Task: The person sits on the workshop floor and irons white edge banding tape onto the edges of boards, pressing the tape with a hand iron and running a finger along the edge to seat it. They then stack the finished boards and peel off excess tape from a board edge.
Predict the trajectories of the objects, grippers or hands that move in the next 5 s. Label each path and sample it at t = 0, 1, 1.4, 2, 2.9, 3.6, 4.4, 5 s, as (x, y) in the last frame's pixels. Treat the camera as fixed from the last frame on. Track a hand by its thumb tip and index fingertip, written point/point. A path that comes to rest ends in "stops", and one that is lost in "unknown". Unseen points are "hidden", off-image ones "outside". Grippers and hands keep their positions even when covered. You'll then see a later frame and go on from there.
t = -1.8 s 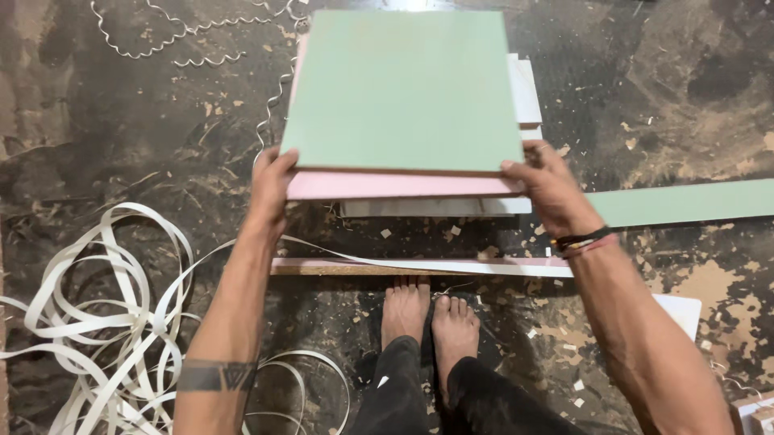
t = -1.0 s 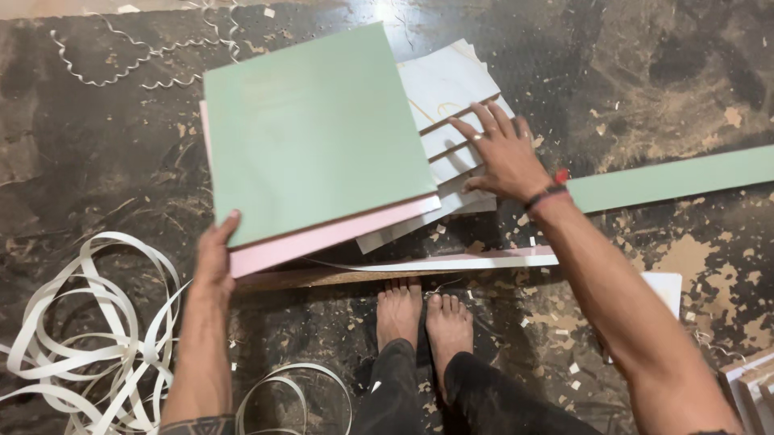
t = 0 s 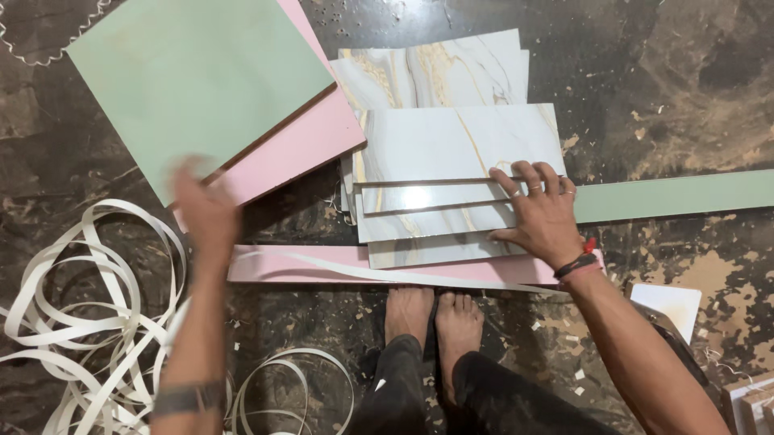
narrow marble-patterned board: (460, 143) (470, 82) (452, 22) (452, 22) (452, 22) (452, 22) outside (449, 110)
narrow marble-patterned board: (438, 196) (444, 136) (444, 41) (444, 41) (444, 41) (444, 41) (457, 18) hidden
narrow marble-patterned board: (435, 224) (438, 176) (445, 183) (443, 100) (443, 100) (438, 100) (445, 118) hidden
narrow marble-patterned board: (444, 249) (444, 249) (444, 249) (457, 197) (447, 188) (440, 172) (440, 172) (440, 181)
left hand: (235, 179)/(223, 176) (377, 151)/(335, 120) (384, 219)/(349, 192) (376, 237)/(354, 204) (363, 240)/(339, 196) (370, 108)/(330, 87) (387, 30)/(359, 12) (361, 153)/(333, 121)
right hand: (494, 241)/(499, 173) (484, 159)/(497, 95) (502, 172)/(556, 133) (514, 216)/(546, 182) (506, 232)/(532, 195) (509, 123)/(525, 102) (541, 16)/outside (524, 169)/(545, 142)

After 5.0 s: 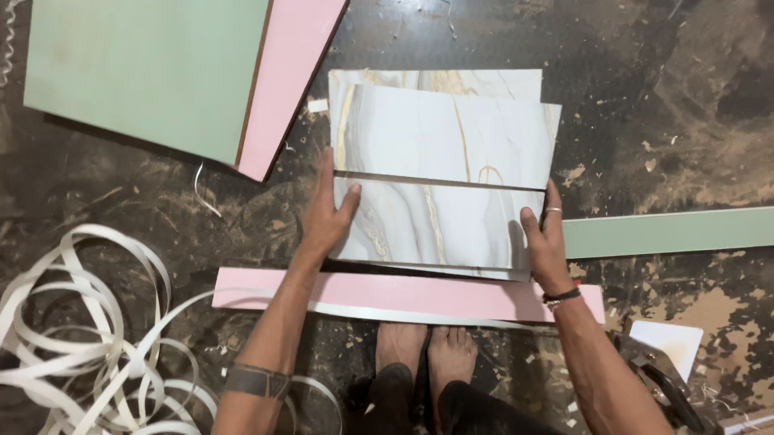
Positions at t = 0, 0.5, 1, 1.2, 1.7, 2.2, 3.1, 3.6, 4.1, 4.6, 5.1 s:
green square board: (145, 70) (145, 70) (178, 88) (175, 94) (291, 163) (448, 166) (459, 165) (459, 165) (459, 164) (453, 167) (537, 191)
pink square board: (288, 75) (288, 75) (288, 75) (288, 75) (288, 75) (288, 75) (193, 86) (214, 81) (221, 74) (164, 41) (382, 125)
narrow marble-patterned board: (435, 225) (437, 224) (439, 224) (439, 224) (480, 229) hidden hidden hidden hidden hidden hidden
left hand: (354, 183)/(325, 146) (295, 158)/(248, 135) (241, 167)/(209, 172) (232, 155)/(237, 164) (369, 253)/(377, 246) (350, 278)/(349, 269) (239, 190)/(208, 172) (249, 146)/(249, 154) (251, 116)/(253, 130) (154, 84)/(147, 74) (267, 208)/(250, 179)
right hand: (527, 204)/(550, 174) (536, 194)/(546, 172) (528, 190)/(546, 167) (527, 193)/(547, 168) (380, 218)/(395, 181) (525, 214)/(559, 182) (523, 214)/(564, 181) (523, 215)/(565, 181) (521, 213)/(565, 181) (522, 215)/(565, 180) (607, 220)/(601, 189)

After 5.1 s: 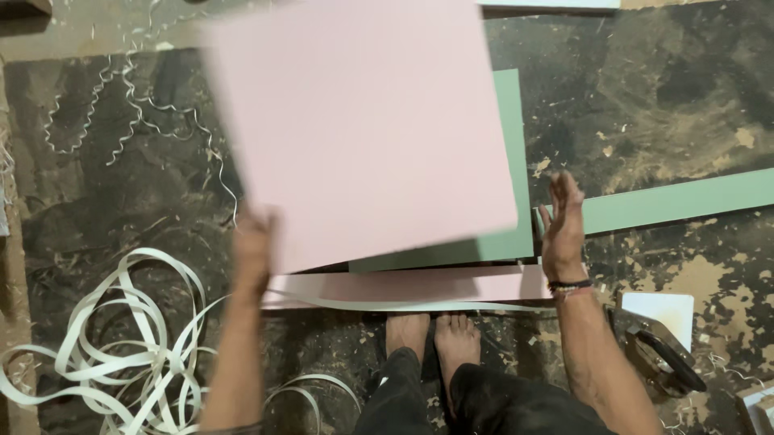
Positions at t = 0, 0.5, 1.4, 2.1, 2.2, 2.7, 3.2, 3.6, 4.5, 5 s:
green square board: (508, 181) (508, 181) (410, 254) (411, 238) stops
pink square board: (363, 130) (441, 167) (425, 170) (429, 157) (441, 176) stops
pink narrow plank: (417, 286) (417, 286) (417, 286) (417, 286) (417, 286) (417, 285) (420, 279) (419, 285) (406, 286) (401, 285)
white edge banding tape: (399, 306) (399, 306) (399, 306) (399, 306) (399, 306) (406, 301) (418, 277) (416, 283) (395, 286) (395, 283)
black-handled hand iron: (653, 350) (653, 350) (653, 350) (653, 350) (653, 350) (653, 350) (653, 350) (653, 350) (653, 350) (640, 338)
left hand: (283, 209)/(268, 190) (393, 245)/(339, 208) (369, 271)/(325, 222) (364, 244)/(339, 228) (371, 256)/(338, 233) (365, 299)/(378, 267) (369, 290)/(367, 275) (364, 288)/(361, 274) (453, 286)/(454, 274) (459, 282)/(455, 268)
right hand: (566, 195)/(564, 174) (522, 183)/(538, 156) (490, 271)/(536, 215) (496, 234)/(517, 199) (519, 231)/(525, 209) (483, 218)/(476, 176) (476, 281)/(473, 262) (453, 294)/(455, 271) (569, 311)/(584, 291) (663, 319)/(666, 328)

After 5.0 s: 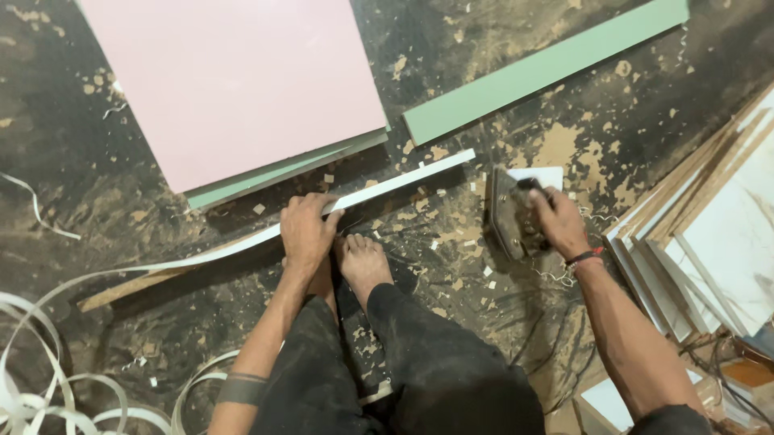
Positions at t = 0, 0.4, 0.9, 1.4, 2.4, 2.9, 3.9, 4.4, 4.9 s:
pink narrow plank: (281, 231) (282, 233) (279, 233) (270, 238) (271, 238) (273, 239) (301, 223) (294, 224) (291, 226)
white edge banding tape: (276, 232) (274, 234) (276, 236) (270, 238) (270, 241) (272, 241) (246, 245) (276, 233) (283, 231)
black-handled hand iron: (518, 211) (494, 153) (470, 149) (430, 161) (467, 161) (448, 163) (285, 220) (355, 195) (388, 190)
left hand: (343, 210)/(336, 197) (343, 213)/(338, 200) (343, 214)/(336, 202) (345, 214)/(339, 200) (345, 215)/(339, 201) (344, 216)/(340, 201) (253, 254)/(238, 241) stops
right hand: (530, 188)/(536, 196) (510, 127)/(520, 134) (483, 127)/(496, 129) (441, 142)/(455, 144) (477, 164)/(486, 148) (459, 177)/(469, 158) (272, 245)/(278, 217) (365, 214)/(367, 195) (399, 207)/(395, 187)

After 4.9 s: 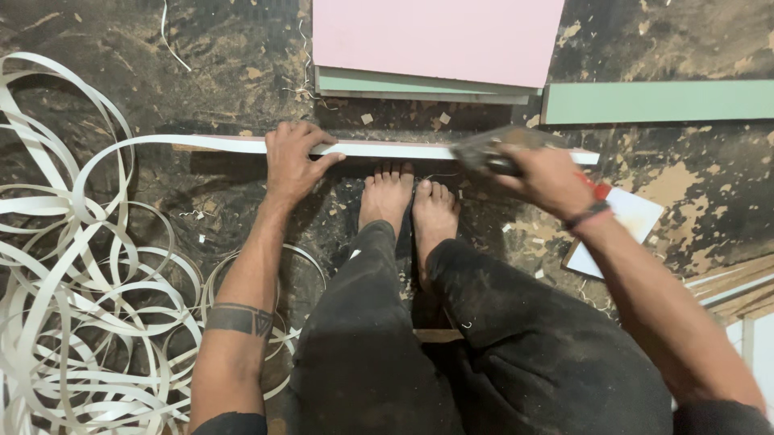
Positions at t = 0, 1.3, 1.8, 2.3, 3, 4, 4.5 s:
white edge banding tape: (381, 150) (378, 150) (351, 146) (352, 146) (320, 150) (351, 148) (388, 150)
black-handled hand iron: (502, 155) (550, 149) (396, 138) (397, 135) (492, 150) (392, 133) (540, 145)
left hand: (347, 157)/(334, 141) (344, 153)/(338, 135) (345, 153)/(335, 136) (345, 152)/(336, 134) (415, 157)/(407, 137) (345, 156)/(338, 140) (343, 157)/(337, 140)
right hand: (498, 176)/(501, 154) (551, 159)/(561, 142) (380, 145)/(397, 130) (381, 145)/(397, 124) (492, 148)/(506, 131) (374, 140)/(394, 120) (534, 154)/(545, 134)

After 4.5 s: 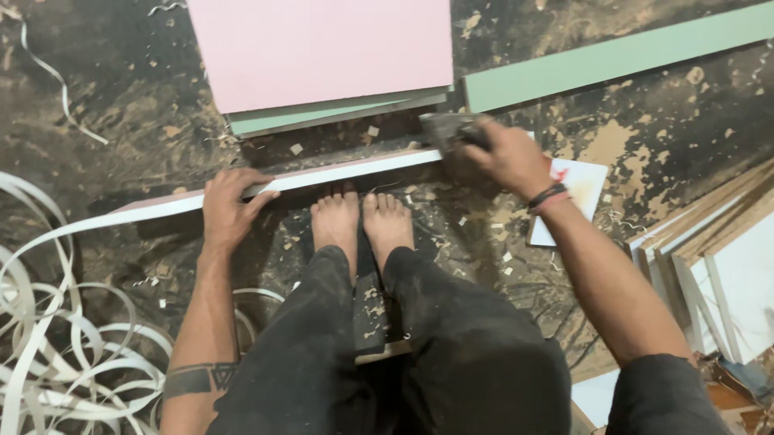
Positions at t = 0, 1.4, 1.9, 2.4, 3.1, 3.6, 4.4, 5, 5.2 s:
pink narrow plank: (324, 173) (331, 179) (335, 176) (339, 174) (341, 177) (334, 177) (333, 176) (323, 178) (323, 180)
white edge banding tape: (324, 175) (307, 187) (315, 183) (330, 178) (335, 182) (334, 183) (331, 183) (337, 180) (321, 187)
black-handled hand iron: (466, 139) (571, 198) stops
left hand: (281, 193)/(271, 177) (280, 204)/(271, 189) (410, 164)/(398, 134) (309, 164)/(295, 145) (300, 171)/(295, 167) (301, 167)/(296, 165) (301, 164)/(295, 167) (323, 156)/(313, 154) (291, 164)/(280, 162)
right hand: (464, 147)/(471, 126) (318, 167)/(342, 156) (397, 124)/(409, 136) (376, 128)/(398, 146) (495, 103)/(496, 124) (390, 159)/(387, 148) (384, 144)/(400, 149) (389, 161)/(383, 142) (480, 140)/(479, 120)

